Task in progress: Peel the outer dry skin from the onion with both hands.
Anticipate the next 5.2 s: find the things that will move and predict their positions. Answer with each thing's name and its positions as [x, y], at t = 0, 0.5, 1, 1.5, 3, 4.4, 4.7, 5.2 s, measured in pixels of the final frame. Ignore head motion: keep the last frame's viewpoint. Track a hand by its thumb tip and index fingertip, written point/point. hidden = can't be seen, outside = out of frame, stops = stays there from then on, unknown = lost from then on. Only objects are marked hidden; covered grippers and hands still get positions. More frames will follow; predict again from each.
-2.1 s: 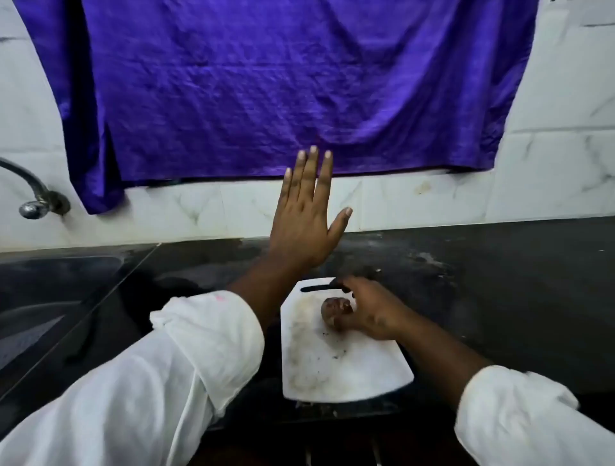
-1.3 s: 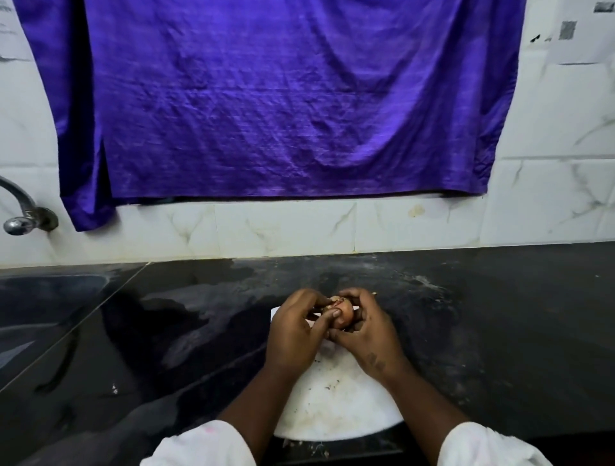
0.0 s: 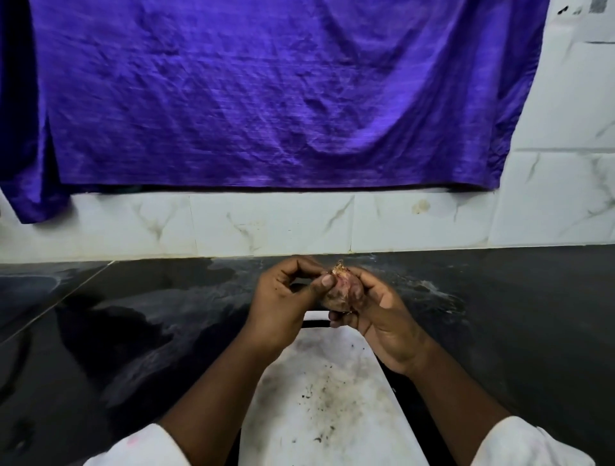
small red onion: [340, 289] [356, 283] [340, 299] [337, 297] [335, 293] [337, 307] stops
left hand: [327, 283]/[326, 281] [350, 328]/[344, 327] [341, 326]/[323, 296] [337, 305]/[323, 288] [332, 306]/[326, 273] [328, 299]/[318, 299] [324, 294]/[322, 305] [324, 301]/[322, 303]
right hand: [349, 292]/[333, 271] [362, 285]/[350, 265] [351, 301]/[330, 281] [352, 280]/[327, 290] [340, 306]/[340, 272] [324, 324]/[335, 291] [327, 321]/[340, 288] [318, 333]/[343, 291]

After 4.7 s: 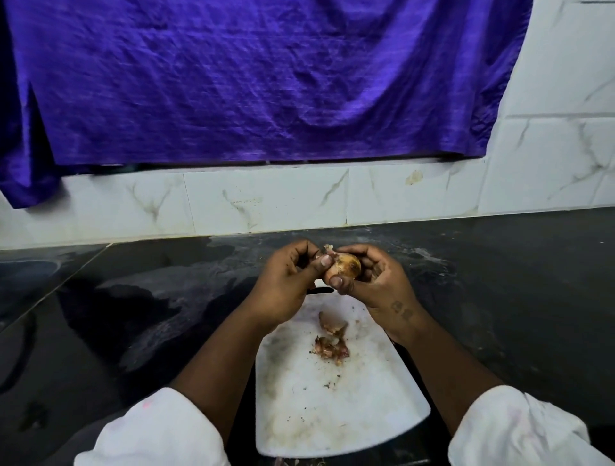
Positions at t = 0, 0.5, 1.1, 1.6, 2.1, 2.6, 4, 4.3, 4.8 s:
small red onion: [342, 269] [342, 272] [336, 270] [343, 262] [343, 260] [346, 265] [352, 270] [353, 268] [355, 266]
pinkish onion skin piece: hidden hidden hidden [307, 279] [308, 309] [314, 304] stops
left hand: [325, 259]/[323, 269] [325, 265]/[323, 267] [316, 258]/[318, 264] [301, 272]/[302, 278] [306, 281]/[328, 283] [331, 261]/[332, 254] [334, 262]/[334, 261] [338, 274]/[326, 259] [334, 269]/[339, 261]
right hand: [329, 283]/[339, 253] [321, 294]/[342, 255] [323, 286]/[346, 255] [351, 273]/[348, 246] [346, 268]/[349, 244] [332, 280]/[342, 250] [321, 289]/[351, 258] [323, 287]/[351, 254] [327, 283]/[352, 253]

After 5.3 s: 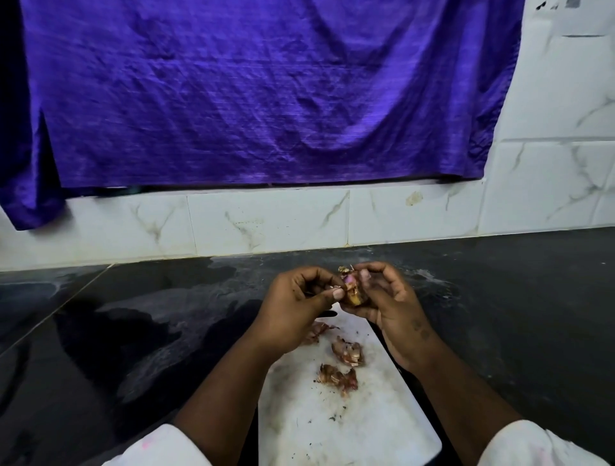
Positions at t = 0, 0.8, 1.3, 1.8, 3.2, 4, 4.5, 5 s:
small red onion: [354, 288] [364, 278] [352, 285] [353, 286] [355, 282] [347, 280] [349, 284] [346, 288]
left hand: [337, 291]/[340, 290] [352, 339]/[349, 342] [341, 293]/[330, 285] [342, 299]/[343, 296] [355, 324]/[346, 325] [332, 283]/[334, 270] [340, 288]/[333, 279] [340, 289]/[333, 277]
right hand: [363, 275]/[355, 270] [381, 264]/[369, 260] [364, 274]/[358, 268] [360, 275]/[357, 269] [368, 270]/[361, 266] [355, 286]/[357, 270] [340, 308]/[351, 271] [334, 311]/[349, 273]

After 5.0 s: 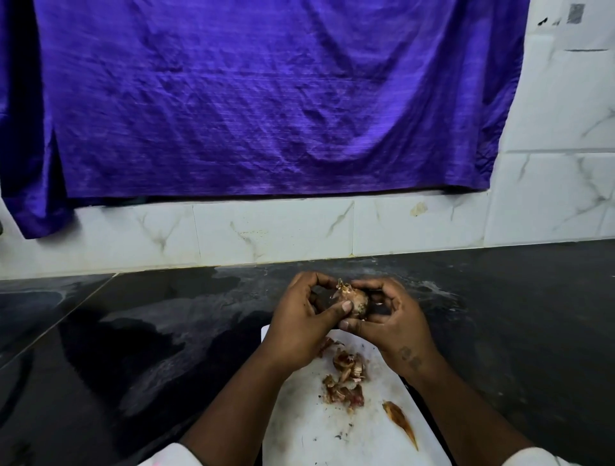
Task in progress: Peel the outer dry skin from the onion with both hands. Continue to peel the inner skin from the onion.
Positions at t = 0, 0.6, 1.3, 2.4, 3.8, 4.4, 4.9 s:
small red onion: [352, 301] [352, 303] [353, 300] [355, 297] [380, 275] [367, 281] [365, 282]
left hand: [345, 302]/[339, 289] [342, 299]/[338, 298] [339, 298]/[338, 296] [335, 293]/[340, 289] [360, 342]/[366, 343] [357, 331]/[355, 338] [348, 310]/[347, 306]
right hand: [340, 325]/[354, 286] [337, 327]/[350, 290] [338, 323]/[353, 286] [352, 315]/[357, 280] [399, 275]/[385, 269] [385, 280]/[372, 271] [386, 277]/[372, 275]

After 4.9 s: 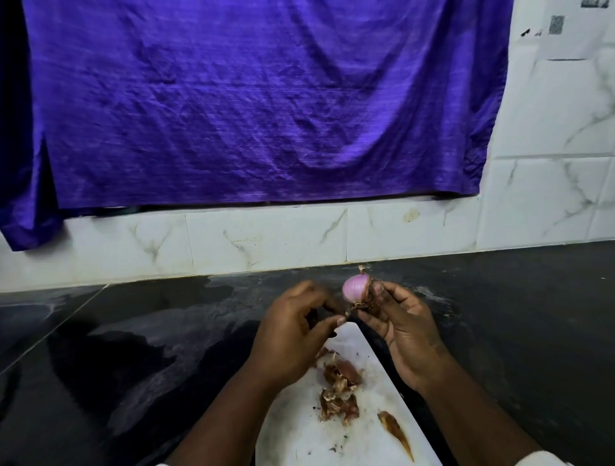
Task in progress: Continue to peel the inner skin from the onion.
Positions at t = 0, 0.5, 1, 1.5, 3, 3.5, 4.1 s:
small red onion: [358, 290] [356, 293] [352, 301] [348, 296] [346, 314] [353, 304] [351, 306]
left hand: [341, 319]/[341, 314] [343, 338]/[327, 342] [332, 342]/[332, 338] [332, 314]/[330, 320] [332, 308]/[328, 309] [328, 302]/[328, 299] [329, 301]/[332, 302]
right hand: [379, 284]/[365, 282] [369, 294]/[363, 285] [348, 318]/[362, 286] [350, 310]/[353, 276] [330, 338]/[347, 296] [336, 326]/[357, 289] [339, 330]/[354, 292]

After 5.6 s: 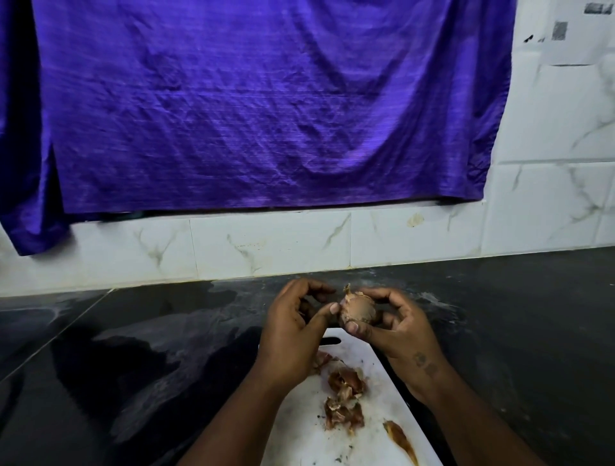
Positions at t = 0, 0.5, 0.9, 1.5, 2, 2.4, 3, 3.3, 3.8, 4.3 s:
small red onion: [357, 309] [355, 312] [360, 305] [362, 304] [375, 294] [383, 288] [361, 305] [358, 309] [351, 309] [362, 298]
papery onion skin piece: hidden hidden hidden hidden [368, 325] [363, 339] [352, 380] stops
left hand: [332, 304]/[336, 295] [335, 307]/[338, 311] [333, 308]/[338, 302] [334, 307]/[338, 307] [359, 331]/[358, 329] [360, 352]/[357, 348] [341, 344]/[341, 331] [334, 296]/[338, 306] [334, 305]/[336, 302] [345, 316]/[351, 319]
right hand: [349, 332]/[360, 295] [344, 338]/[356, 298] [354, 325]/[364, 294] [360, 317]/[364, 294] [386, 296]/[371, 287] [401, 288]/[380, 282] [360, 316]/[364, 292] [350, 325]/[361, 298] [356, 317]/[358, 294] [375, 298]/[371, 292]

